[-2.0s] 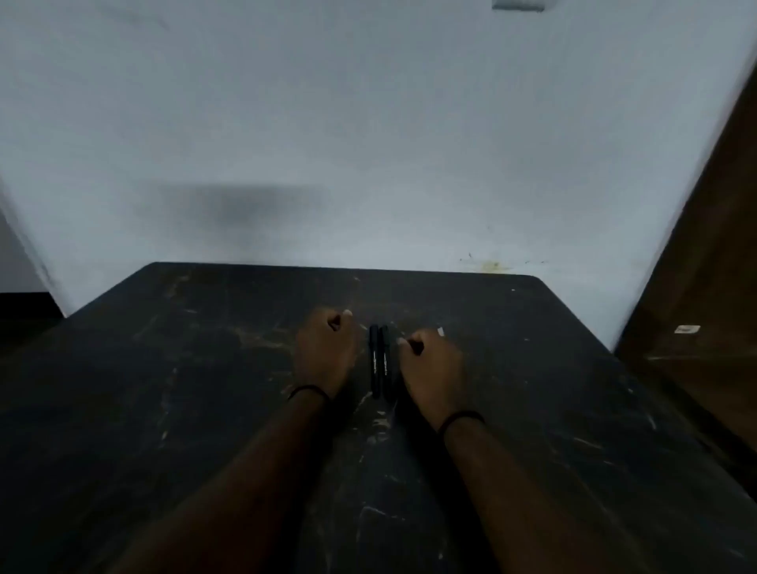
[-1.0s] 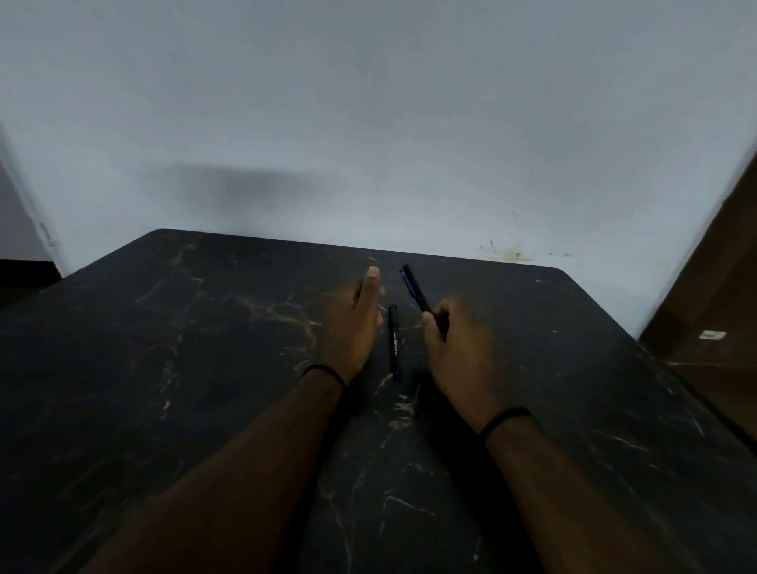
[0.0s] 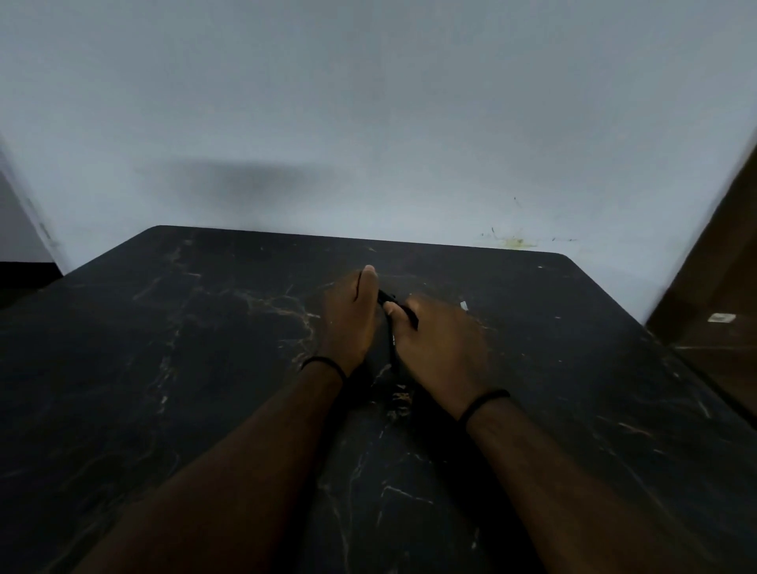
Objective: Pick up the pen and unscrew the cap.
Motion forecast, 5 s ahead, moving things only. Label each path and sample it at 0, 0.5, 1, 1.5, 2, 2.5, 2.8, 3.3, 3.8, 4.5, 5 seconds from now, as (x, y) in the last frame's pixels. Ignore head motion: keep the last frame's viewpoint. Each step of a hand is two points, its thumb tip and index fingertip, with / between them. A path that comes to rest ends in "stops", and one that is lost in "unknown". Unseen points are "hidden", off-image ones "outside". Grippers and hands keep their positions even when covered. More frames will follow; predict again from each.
black pen barrel: (407, 312) (427, 318) (428, 313) (413, 332) (407, 330) (403, 324) (409, 321) (408, 320) (408, 322) stops
dark pen cap: (378, 295) (332, 307) hidden hidden hidden hidden hidden hidden hidden hidden hidden
blue-tipped pen grip section: hidden (400, 297) (405, 288) (391, 284) (383, 284) (384, 278) (383, 280) (383, 283) (384, 287) (387, 291) (389, 292)
left hand: (365, 270)/(371, 301) (320, 285)/(324, 306) (342, 260)/(340, 269) (384, 285)/(404, 280) (381, 284)/(394, 288) (385, 277)/(399, 282) (383, 279)/(395, 280) (382, 282)/(395, 284) (383, 285)/(396, 286) (383, 287)/(397, 290) (387, 289)/(399, 292)
right hand: (390, 301)/(412, 332) (408, 305)/(427, 334) (415, 305)/(424, 330) (404, 306)/(382, 327) (394, 307)/(393, 333) (401, 304)/(381, 327) (394, 315)/(399, 308) (391, 313)/(395, 312) (400, 303)/(392, 312) (410, 306)/(391, 323) (407, 304)/(390, 324)

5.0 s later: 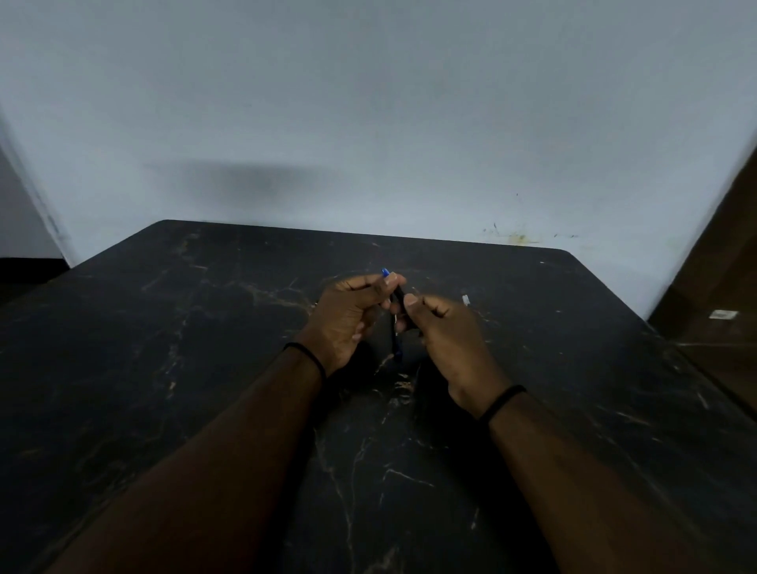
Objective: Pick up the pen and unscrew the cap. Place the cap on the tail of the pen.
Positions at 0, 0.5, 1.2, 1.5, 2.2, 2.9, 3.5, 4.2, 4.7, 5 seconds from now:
black pen barrel: (412, 317) (425, 308) (425, 313) (428, 313) (449, 308) (429, 301) stops
blue-tipped pen grip section: (392, 283) (392, 281) (346, 274) (350, 313) hidden hidden hidden hidden hidden hidden
blue ink refill: hidden hidden (393, 293) (396, 291) (449, 253) (533, 236) (493, 312) hidden hidden hidden
blue ink refill: (466, 302) (466, 302) (466, 302) (466, 302) (466, 302) (466, 302) (466, 302) (466, 302) (472, 320) (463, 321)
dark ink refill: (471, 322) (471, 322) (471, 322) (471, 322) (471, 322) (471, 322) (471, 322) (471, 322) (460, 315) (452, 318)
left hand: (390, 280)/(402, 283) (396, 279)/(394, 294) (341, 250)/(341, 279) (349, 283)/(338, 312) (405, 282)/(396, 304) (432, 310)/(426, 310) stops
right hand: (410, 295)/(393, 314) (405, 297)/(399, 319) (405, 305)/(409, 325) (407, 303)/(411, 324) (448, 267)/(443, 269) (534, 239)/(533, 233) (486, 311)/(487, 328) (483, 305)/(484, 313) (464, 322)/(479, 333) (452, 321)/(470, 331)

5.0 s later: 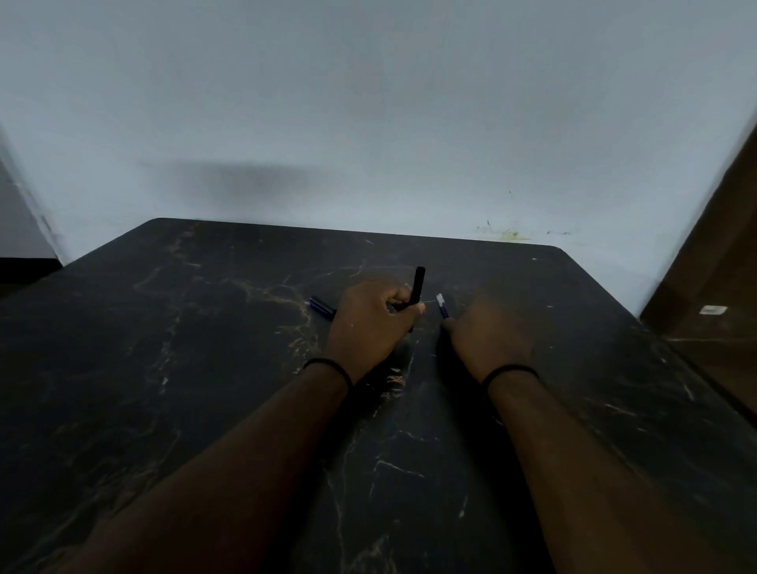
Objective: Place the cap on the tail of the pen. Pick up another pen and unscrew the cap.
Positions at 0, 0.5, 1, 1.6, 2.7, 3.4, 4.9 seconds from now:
black pen barrel: (416, 293) (415, 292) (403, 286) (390, 287) (415, 290) (429, 305) (427, 313)
blue-tipped pen grip section: hidden hidden hidden hidden hidden (377, 323) (372, 293)
blue ink refill: (446, 310) (449, 301) (467, 243) (469, 247) (427, 251) (448, 254) (425, 260)
left hand: (421, 303)/(417, 303) (419, 302)/(414, 299) (410, 293)/(406, 295) (392, 291)/(387, 294) (412, 295)/(411, 294) (380, 288)/(348, 321) (371, 288)/(354, 320)
right hand: (444, 316)/(462, 326) (449, 306)/(461, 329) (464, 273)/(454, 252) (490, 249)/(465, 248) (425, 267)/(423, 259) (430, 267)/(432, 274) (421, 273)/(423, 278)

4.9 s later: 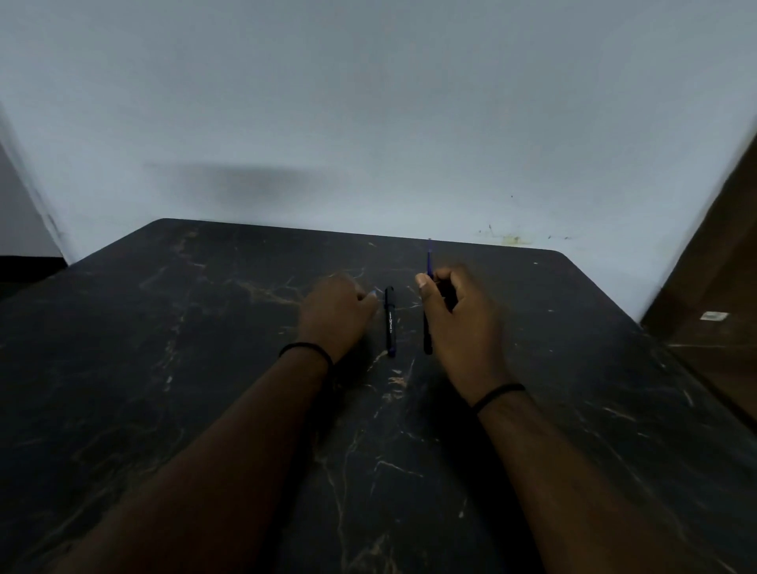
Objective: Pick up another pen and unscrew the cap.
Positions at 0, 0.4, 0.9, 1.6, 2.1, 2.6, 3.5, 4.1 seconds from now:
blue-tipped pen grip section: (374, 295) (356, 268) (357, 271) (386, 280) (384, 278) stops
blue ink refill: (429, 263) (394, 276) (379, 294) hidden hidden hidden hidden hidden
left hand: (373, 290)/(356, 321) (347, 259)/(362, 264) (346, 264)/(359, 271) (379, 272)/(382, 282) (376, 271)/(377, 278) (378, 277)/(378, 277) (376, 278)/(376, 278) (377, 271)/(375, 276)
right hand: (423, 275)/(425, 281) (399, 289)/(396, 290) (389, 309)/(394, 320) (397, 305)/(412, 290) (403, 305)/(405, 304) (407, 299)/(405, 304) (406, 305)/(410, 313) (408, 301)/(407, 320)

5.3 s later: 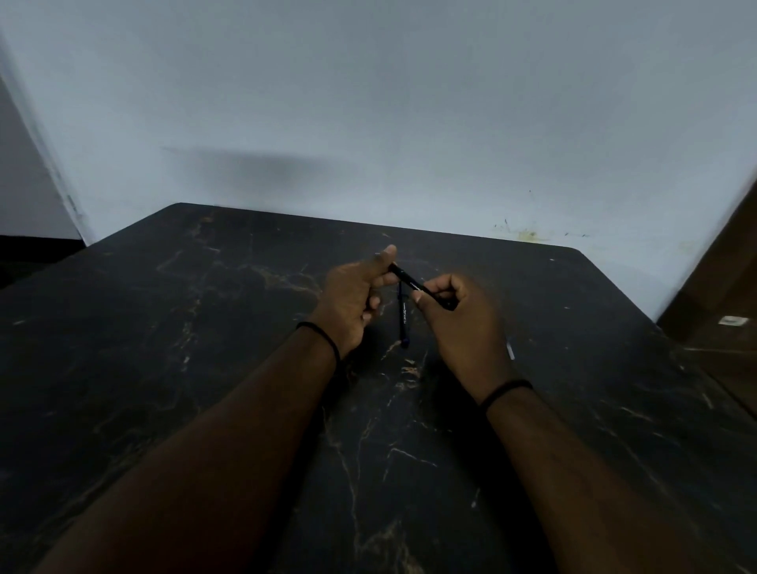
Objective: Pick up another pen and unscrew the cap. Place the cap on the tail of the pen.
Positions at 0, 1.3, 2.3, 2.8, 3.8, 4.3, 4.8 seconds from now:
blue-tipped pen grip section: (395, 269) (394, 265) (395, 265) (392, 263) (404, 259) (390, 270) (380, 275)
left hand: (392, 252)/(395, 269) (391, 247)/(396, 265) (396, 252)/(394, 271) (390, 262)/(397, 264) (351, 270)/(328, 285) (335, 287)/(330, 292) (335, 261)/(343, 251)
right hand: (416, 289)/(419, 286) (417, 288)/(421, 296) (418, 288)/(423, 295) (418, 286)/(421, 292) (431, 280)/(432, 293) (418, 287)/(422, 300) (412, 291)/(416, 303)

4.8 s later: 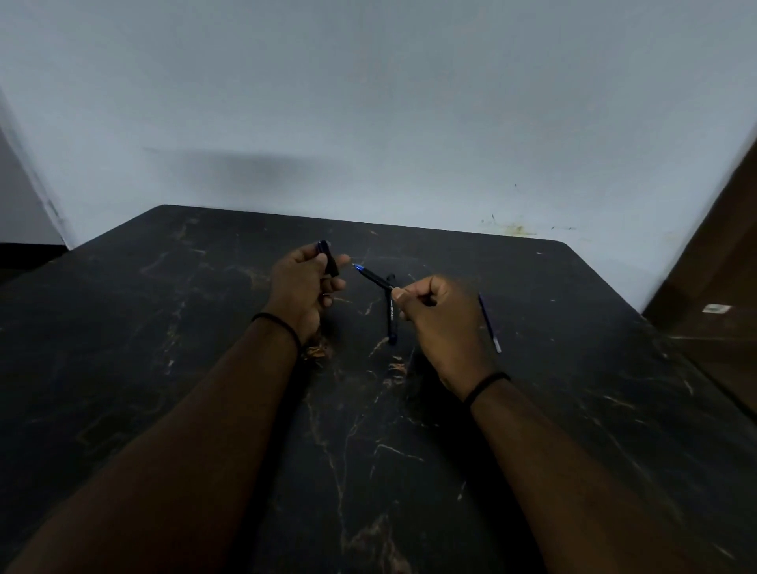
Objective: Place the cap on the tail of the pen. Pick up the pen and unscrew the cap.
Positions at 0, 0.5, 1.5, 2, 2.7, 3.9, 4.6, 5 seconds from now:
black pen barrel: (407, 296) (408, 297) (413, 291) (413, 294) (457, 258) (374, 302) hidden hidden
dark blue capped pen: (390, 311) (390, 311) (390, 311) (390, 311) (391, 297) (307, 250) (390, 244) (427, 247)
dark pen cap: (328, 258) (340, 260) (373, 273) (377, 277) (450, 212) (373, 285) hidden hidden
left hand: (320, 260)/(329, 249) (334, 260)/(341, 257) (357, 260)/(370, 261) (361, 264)/(371, 263) (409, 292)/(381, 311) (310, 242)/(314, 261) (389, 252)/(386, 272) (394, 249)/(400, 267)
right hand: (398, 287)/(402, 299) (395, 289)/(400, 303) (402, 283)/(407, 297) (406, 284)/(411, 299) (454, 259)/(457, 265) (371, 292)/(384, 312) (433, 241)/(416, 259) (426, 243)/(425, 249)

